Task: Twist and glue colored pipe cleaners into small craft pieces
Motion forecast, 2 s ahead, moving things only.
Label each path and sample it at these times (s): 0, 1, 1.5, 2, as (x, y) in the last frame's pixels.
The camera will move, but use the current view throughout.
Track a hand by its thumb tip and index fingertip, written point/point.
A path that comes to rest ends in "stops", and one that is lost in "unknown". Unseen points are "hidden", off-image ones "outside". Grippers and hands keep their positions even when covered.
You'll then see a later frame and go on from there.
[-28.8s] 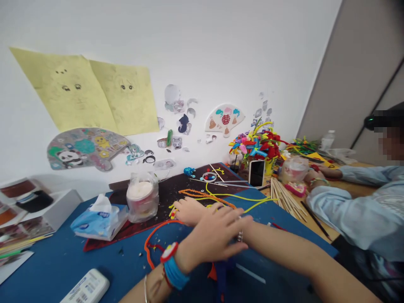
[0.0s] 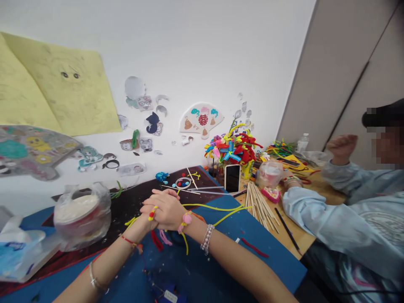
right hand: (150, 216)/(140, 210) (154, 221)/(147, 209) (157, 211)/(145, 200) (165, 203)/(159, 200)

